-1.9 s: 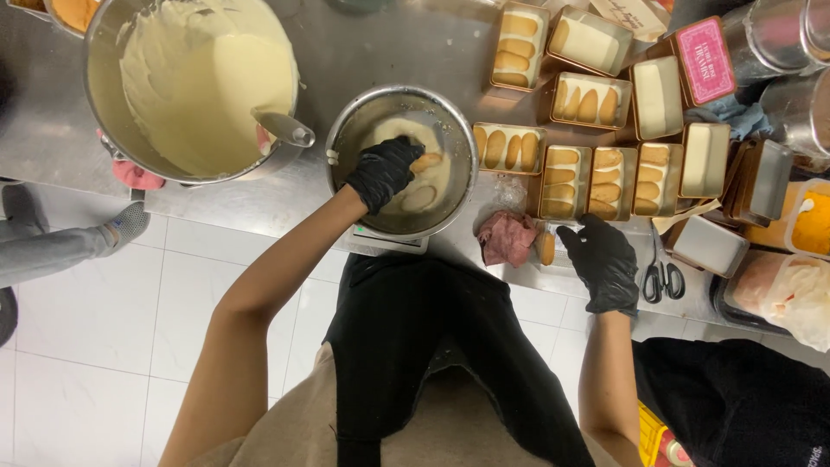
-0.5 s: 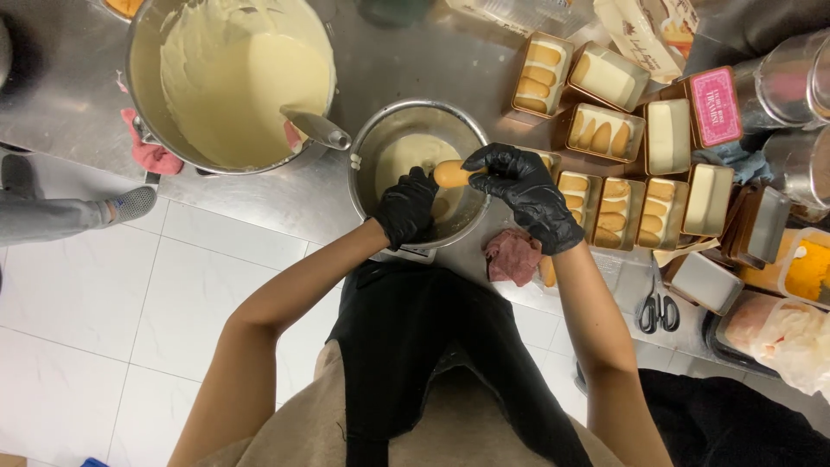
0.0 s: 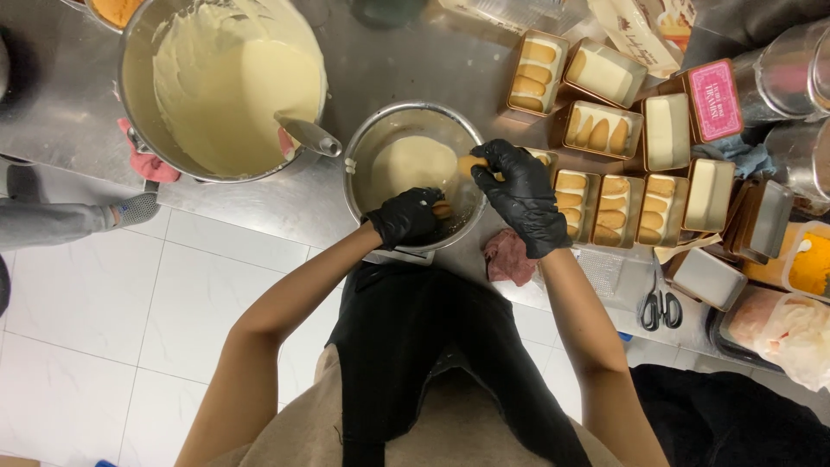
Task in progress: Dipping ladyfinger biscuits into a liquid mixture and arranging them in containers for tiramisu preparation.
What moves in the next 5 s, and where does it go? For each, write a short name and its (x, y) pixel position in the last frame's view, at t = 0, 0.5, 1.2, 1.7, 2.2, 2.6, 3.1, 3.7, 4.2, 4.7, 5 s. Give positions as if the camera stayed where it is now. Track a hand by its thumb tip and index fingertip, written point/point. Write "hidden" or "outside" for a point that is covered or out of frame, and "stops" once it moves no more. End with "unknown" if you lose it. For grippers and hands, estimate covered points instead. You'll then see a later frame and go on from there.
ladyfinger biscuit: (475, 166) (472, 168) (630, 63) (601, 62) stops
ladyfinger biscuit: (441, 208) (417, 182) (399, 167) (403, 158) (404, 159) (430, 150) (449, 168) (626, 69) (604, 78) (612, 70) (619, 64)
ladyfinger biscuit: (442, 214) (426, 187) (406, 176) (410, 165) (412, 166) (414, 159) (401, 161) (395, 159) (390, 162) (399, 162) (435, 168)
left hand: (442, 226)/(443, 201) (428, 204)/(424, 175) (415, 182)/(406, 155) (417, 171)/(405, 141) (419, 173)/(407, 143) (431, 186)/(427, 157) (402, 169)/(408, 152) (397, 171)/(401, 154) (392, 171)/(395, 156) (398, 180)/(395, 155) (426, 175)/(431, 138)
right hand: (472, 172)/(474, 154) (475, 175)/(479, 154) (653, 63)/(663, 49) (610, 60)/(616, 45) (597, 53)/(600, 38) (428, 178)/(429, 125) (466, 166)/(459, 146) (640, 66)/(658, 48) (609, 77)/(620, 64) (588, 59)/(590, 47) (449, 160)/(435, 153)

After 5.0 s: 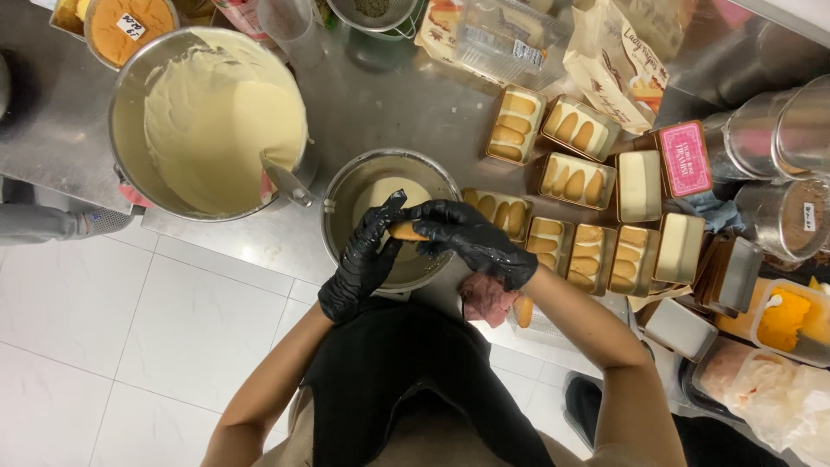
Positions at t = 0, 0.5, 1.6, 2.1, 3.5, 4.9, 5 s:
ladyfinger biscuit: (409, 231) (543, 157) (595, 146) stops
ladyfinger biscuit: (524, 311) (524, 311) (524, 311) (524, 311) (524, 311) (418, 219) (419, 221)
left hand: (401, 237)/(403, 207) (397, 248)/(390, 205) (398, 246)/(394, 209) (400, 244)/(396, 206) (378, 246)/(377, 218) (406, 231)/(420, 221) (419, 221)/(419, 216)
right hand: (421, 226)/(409, 217) (545, 172)/(551, 128) (603, 146)/(598, 132) (608, 130)/(616, 117) (450, 250)/(455, 224) (511, 280)/(517, 259) (509, 280)/(515, 261)

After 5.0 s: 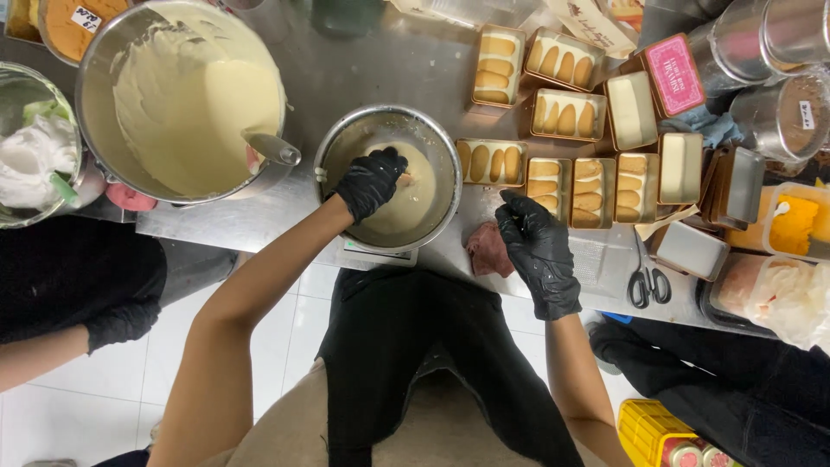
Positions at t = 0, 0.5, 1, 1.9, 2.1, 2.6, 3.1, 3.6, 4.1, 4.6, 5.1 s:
ladyfinger biscuit: (403, 178) (427, 180) (424, 186) (406, 179) (399, 191) (412, 186) (486, 196) (679, 233) (668, 171) (682, 162) (675, 171)
left hand: (404, 180)/(404, 174) (416, 195)/(416, 178) (411, 205)/(411, 185) (394, 179)/(404, 170) (387, 195)/(400, 183) (393, 191)/(409, 173) (432, 164)/(448, 136) (617, 271)/(637, 253) (614, 286)/(624, 267) (609, 290)/(616, 274) (587, 297)/(597, 277)
right hand: (501, 217)/(504, 196) (493, 217)/(497, 197) (433, 194)/(432, 175) (462, 202)/(464, 185) (454, 206)/(456, 192) (411, 196)/(424, 173) (501, 212)/(509, 191) (716, 243)/(717, 232) (698, 174)/(706, 169) (718, 163)/(725, 158) (703, 169)/(709, 170)

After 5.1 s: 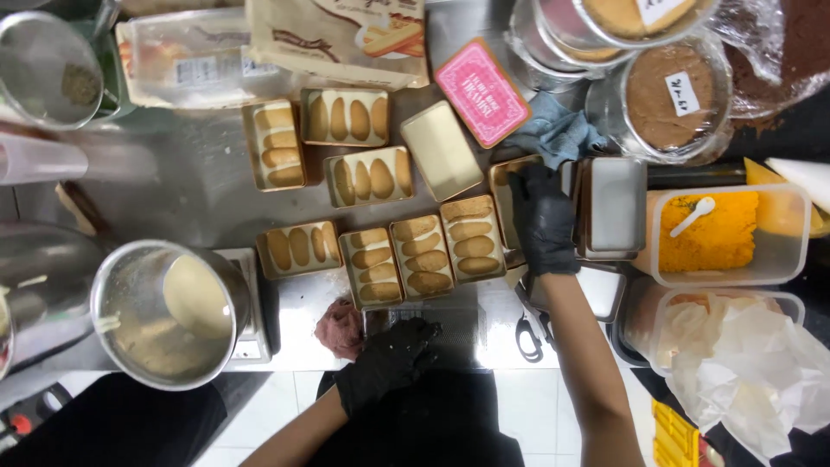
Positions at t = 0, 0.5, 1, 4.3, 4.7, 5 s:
ladyfinger biscuit: (515, 170) (417, 253) stops
dusty pink cloth: (340, 328) (353, 320) (355, 358) hidden (231, 402) (231, 402)
left hand: (430, 351)/(435, 327) (350, 334)/(336, 305) (357, 329)/(361, 317) unknown
right hand: (515, 177)/(525, 176) (517, 325)/(520, 319) (358, 398)/(351, 362) unknown

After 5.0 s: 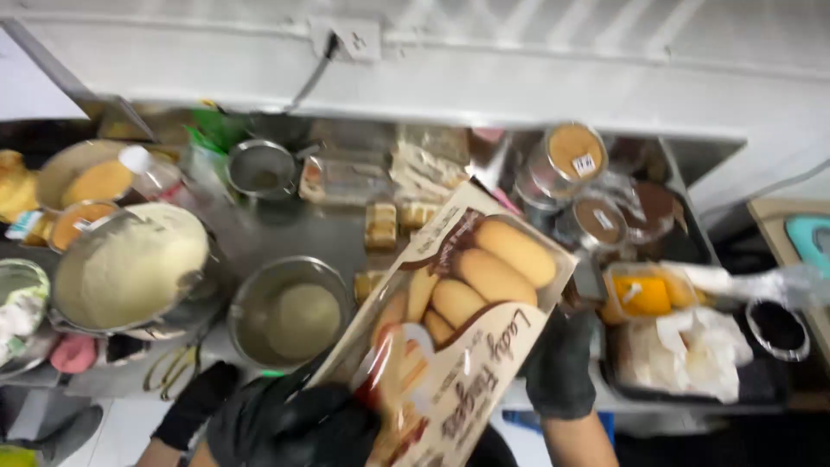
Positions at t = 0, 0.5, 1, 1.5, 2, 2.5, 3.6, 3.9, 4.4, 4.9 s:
black-handled scissors: hidden (587, 338) (587, 338) (587, 338) (558, 344) (615, 384) (609, 427) (608, 412) (607, 450) outside
Lady Fingers biscuit packet: (447, 331) (503, 391) (458, 435) (473, 421) (464, 385) (477, 390) (464, 381) (466, 381) (448, 390) (455, 410)
left hand: (367, 388)/(387, 380) (482, 401)/(496, 355) (445, 413)/(457, 393) (471, 393)/(470, 380) (463, 362)/(462, 361) (478, 368)/(473, 349) (452, 358)/(458, 343) (456, 361)/(465, 346) (427, 359)/(441, 346) (426, 386)/(456, 355)
right hand: (585, 323)/(529, 284) (571, 409)/(566, 371) outside/(535, 427) (576, 400)/(568, 400) (536, 409)/(538, 384) outside/(559, 436) outside outside outside outside

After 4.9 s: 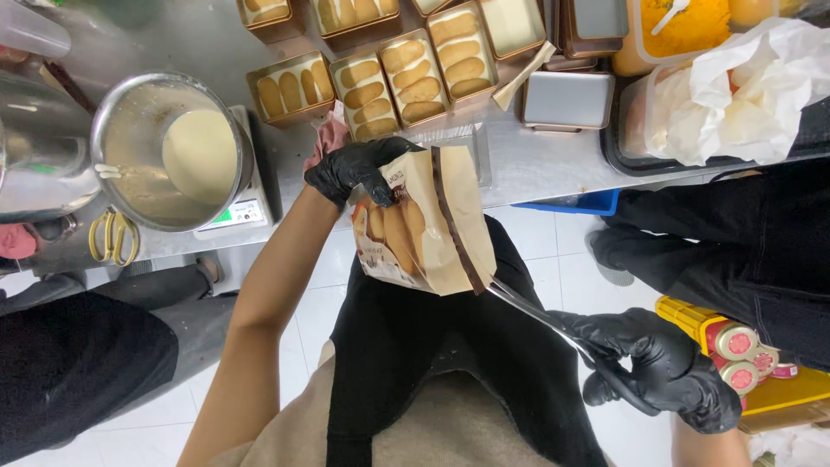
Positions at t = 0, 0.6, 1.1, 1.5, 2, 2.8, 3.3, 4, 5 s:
black-handled scissors: (577, 342) (573, 335) (558, 316) (559, 311) (574, 314) (533, 167) (413, 146) stops
Lady Fingers biscuit packet: (423, 223) (474, 248) (479, 261) (459, 258) (435, 261) (452, 204) (441, 227) (430, 233) (438, 240)
left hand: (385, 204)/(420, 160) (426, 238)/(478, 174) (441, 250)/(496, 188) (436, 243)/(487, 190) (415, 246)/(466, 208) (430, 217)/(440, 145) (437, 213)/(442, 171) (429, 213)/(428, 171) (428, 224)/(436, 178)
right hand: (587, 403)/(579, 354) (603, 379)/(567, 352) (585, 355)/(564, 321) (600, 333)/(563, 347) (645, 356)/(603, 336) (551, 162)/(554, 143) (493, 180)/(483, 166) (533, 248)/(516, 205) (508, 204)/(497, 183)

